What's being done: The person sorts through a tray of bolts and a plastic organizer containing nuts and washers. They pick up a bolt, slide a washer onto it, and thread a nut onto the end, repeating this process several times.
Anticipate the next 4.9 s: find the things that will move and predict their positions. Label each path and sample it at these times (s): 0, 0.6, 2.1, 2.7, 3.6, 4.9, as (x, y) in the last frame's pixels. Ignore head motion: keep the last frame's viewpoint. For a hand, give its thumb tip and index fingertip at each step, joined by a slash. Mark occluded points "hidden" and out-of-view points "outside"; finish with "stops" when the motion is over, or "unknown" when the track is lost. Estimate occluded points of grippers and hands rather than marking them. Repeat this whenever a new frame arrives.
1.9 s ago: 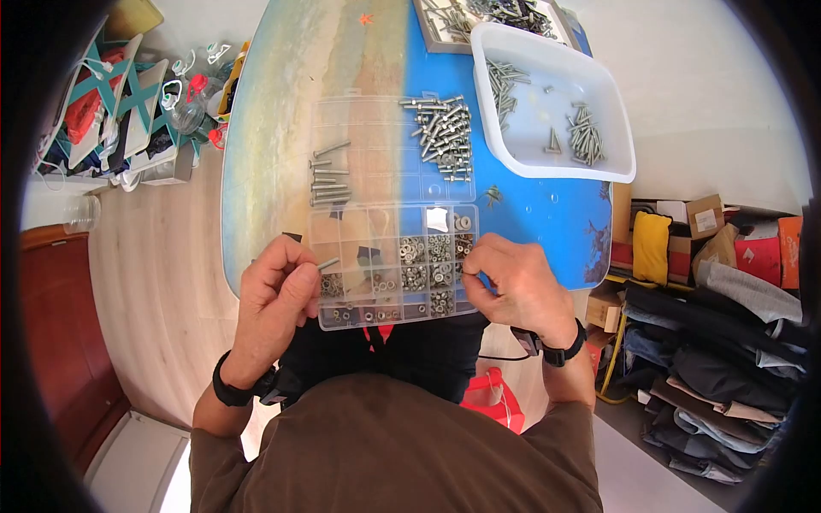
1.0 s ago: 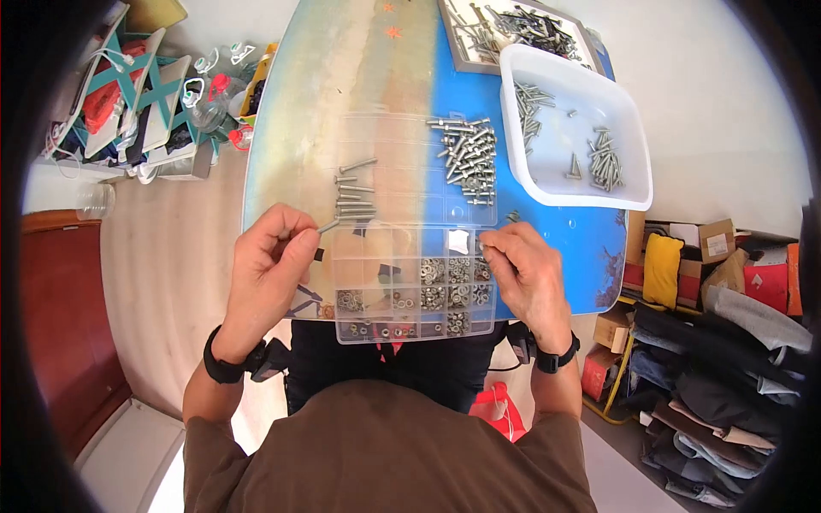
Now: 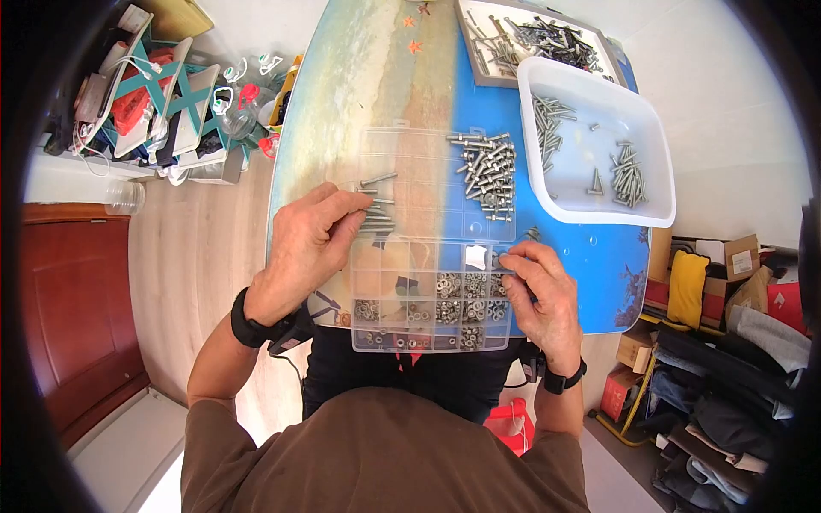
silver hex bolt: hidden hidden (495, 226) (523, 255) (467, 372) (440, 379)
small hex nut: hidden hidden hidden hidden (472, 370) (445, 378)
left hand: (356, 215)/(364, 200) (356, 219)/(366, 206) (346, 190)/(363, 174) (347, 234)/(369, 191) (455, 392)/(453, 373) (431, 388)/(430, 377)
right hand: (507, 280)/(507, 262) (508, 277)/(506, 258) (509, 228)/(510, 226) (528, 265)/(528, 248) (466, 378)/(464, 370) (446, 384)/(443, 373)

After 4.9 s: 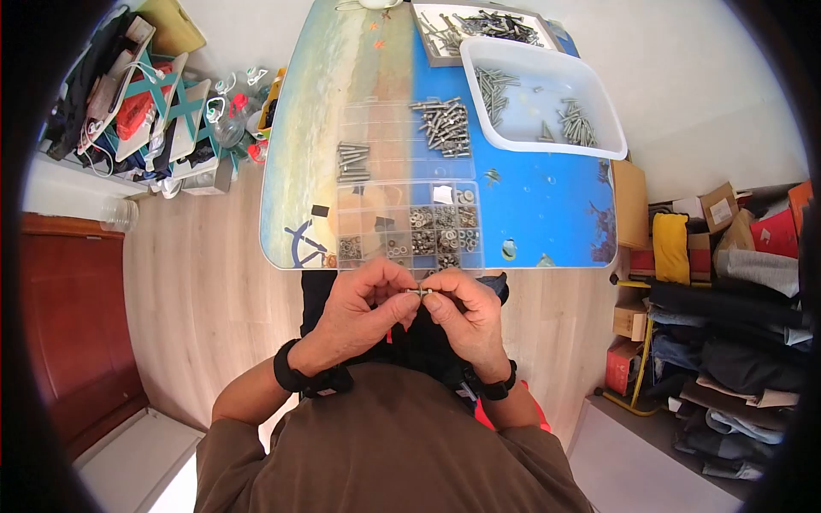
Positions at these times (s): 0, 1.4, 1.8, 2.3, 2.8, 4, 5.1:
silver hex bolt: (419, 292) (418, 284) (428, 284) (425, 282) (419, 279) (444, 250) (457, 245)
small hex nut: (425, 292) (424, 285) (434, 284) (432, 282) (427, 280) (452, 251) (466, 249)
left hand: (412, 299)/(410, 291) (405, 271)/(399, 290) (414, 279)/(407, 293) (409, 276)/(405, 289) (404, 268)/(400, 287) (433, 237)/(421, 254) (445, 230)/(433, 250)
right hand: (426, 297)/(422, 288) (421, 293)/(425, 278) (429, 290)/(432, 282) (429, 289)/(430, 274) (421, 287)/(420, 272) (446, 257)/(451, 244) (459, 253)/(465, 239)

